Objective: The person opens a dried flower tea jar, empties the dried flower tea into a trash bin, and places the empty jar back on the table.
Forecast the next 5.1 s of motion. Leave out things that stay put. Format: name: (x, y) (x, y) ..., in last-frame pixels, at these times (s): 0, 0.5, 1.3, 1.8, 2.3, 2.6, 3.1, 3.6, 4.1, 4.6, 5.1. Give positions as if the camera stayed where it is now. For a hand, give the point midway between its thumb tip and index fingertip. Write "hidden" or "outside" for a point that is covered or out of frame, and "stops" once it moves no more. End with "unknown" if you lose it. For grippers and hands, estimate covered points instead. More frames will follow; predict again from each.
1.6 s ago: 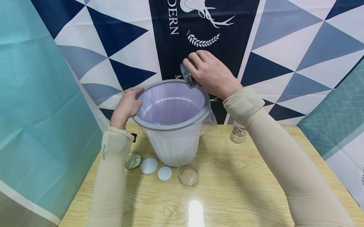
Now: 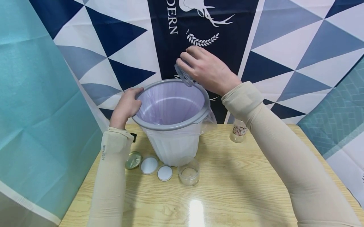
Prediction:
clear plastic tea jar: (187, 73) (186, 74) (186, 77) (188, 77) (198, 74) (208, 73) (229, 92) (245, 108) (255, 135) (247, 147) (242, 151)
left hand: (146, 94) (146, 95) (146, 94) (147, 93) (156, 85) (190, 96) (223, 119) (241, 135) (256, 154) (251, 163) (247, 164)
right hand: (192, 61) (191, 62) (190, 67) (192, 77) (200, 75) (209, 75) (230, 93) (247, 107) (258, 133) (251, 146) (247, 150)

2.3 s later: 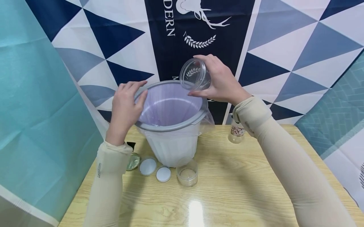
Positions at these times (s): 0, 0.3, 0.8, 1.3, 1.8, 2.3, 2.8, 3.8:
clear plastic tea jar: (195, 75) (205, 75) (226, 93) (242, 108) (253, 135) (245, 148) (240, 151) (240, 153)
left hand: (153, 86) (187, 97) (220, 120) (237, 135) (253, 155) (248, 163) (245, 164) (244, 165)
right hand: (197, 76) (206, 76) (227, 94) (244, 108) (256, 134) (249, 147) (244, 150) (244, 151)

